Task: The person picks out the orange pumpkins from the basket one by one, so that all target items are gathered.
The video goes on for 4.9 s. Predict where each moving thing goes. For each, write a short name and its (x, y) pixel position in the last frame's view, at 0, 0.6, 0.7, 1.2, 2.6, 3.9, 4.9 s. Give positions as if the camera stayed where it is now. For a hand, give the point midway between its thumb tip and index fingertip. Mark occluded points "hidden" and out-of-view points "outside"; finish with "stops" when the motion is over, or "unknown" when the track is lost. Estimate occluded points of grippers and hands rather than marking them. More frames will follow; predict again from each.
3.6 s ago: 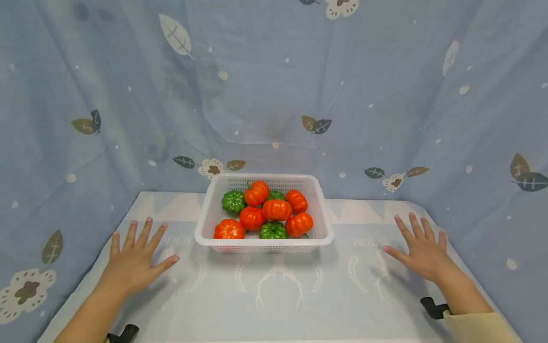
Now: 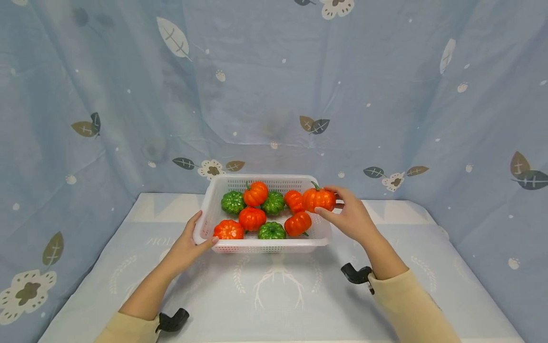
orange toy pumpkin: (319, 199) (353, 209) (356, 212) (360, 216) (350, 210) (344, 205) (346, 204)
right hand: (318, 199) (353, 208) (356, 211) (361, 215) (351, 208) (348, 203) (329, 208)

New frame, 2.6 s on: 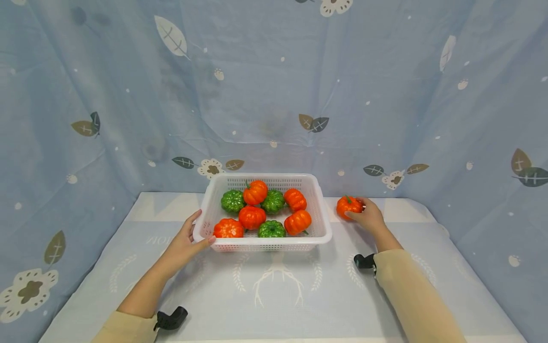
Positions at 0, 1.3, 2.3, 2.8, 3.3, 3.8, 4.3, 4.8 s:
orange toy pumpkin: (297, 223) (297, 223) (297, 223) (297, 223) (297, 223) (295, 219) (295, 218) (296, 210)
right hand: (351, 206) (348, 202) (329, 206) (306, 213) (293, 216) (294, 220) (293, 219) (296, 210)

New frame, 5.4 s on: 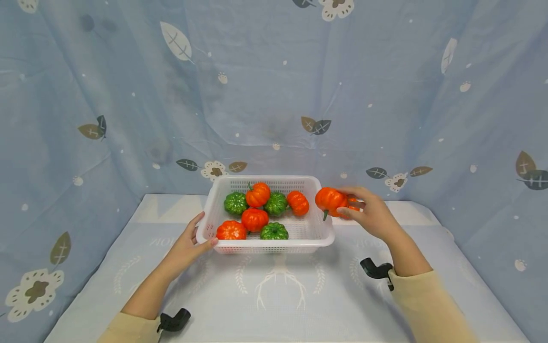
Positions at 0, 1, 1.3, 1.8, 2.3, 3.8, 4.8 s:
orange toy pumpkin: (330, 201) (379, 209) (377, 210) (377, 213) (380, 214) (370, 208) (370, 209)
right hand: (335, 202) (387, 205) (386, 207) (388, 211) (386, 210) (377, 208) (366, 201)

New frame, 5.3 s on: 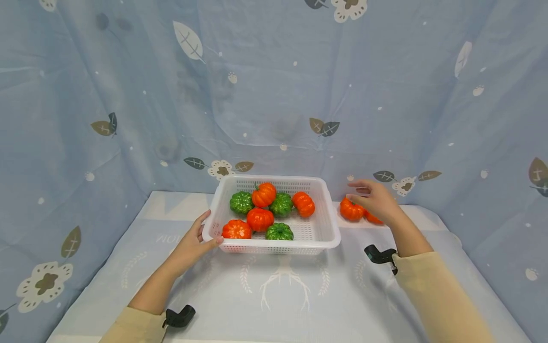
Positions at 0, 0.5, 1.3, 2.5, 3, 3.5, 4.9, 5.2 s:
orange toy pumpkin: (303, 204) (303, 204) (303, 205) (303, 205) (307, 195) (326, 190) (409, 204) (411, 210)
right hand: (345, 192) (313, 187) (297, 193) (297, 199) (303, 189) (326, 184) (415, 200) (418, 207)

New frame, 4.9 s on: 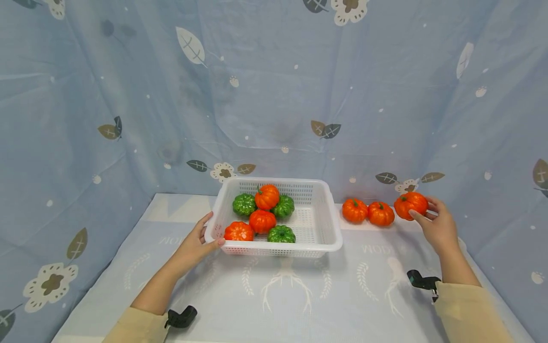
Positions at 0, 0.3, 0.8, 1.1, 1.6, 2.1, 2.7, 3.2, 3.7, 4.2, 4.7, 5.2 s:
orange toy pumpkin: (411, 206) (413, 212) (410, 220) (412, 220) (409, 219) (406, 217) stops
right hand: (418, 202) (421, 209) (421, 217) (424, 219) (420, 218) (417, 219) (418, 220) (414, 213) (391, 203) (351, 191) (309, 183) (284, 185)

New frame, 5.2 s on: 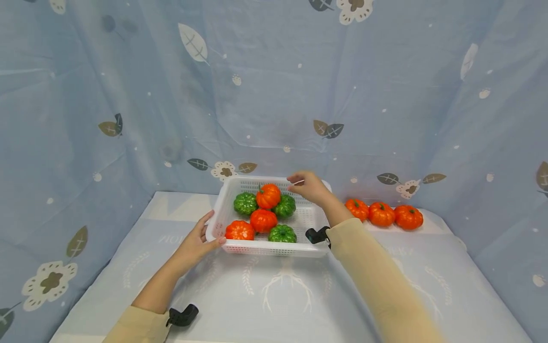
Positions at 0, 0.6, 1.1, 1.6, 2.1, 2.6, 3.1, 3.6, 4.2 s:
orange toy pumpkin: (268, 196) (268, 196) (268, 196) (270, 193) (292, 185) (328, 193) (359, 210) (365, 226) (363, 231)
right hand: (285, 184) (271, 189) (266, 190) (270, 187) (293, 179) (331, 189) (363, 208) (370, 224) (368, 229)

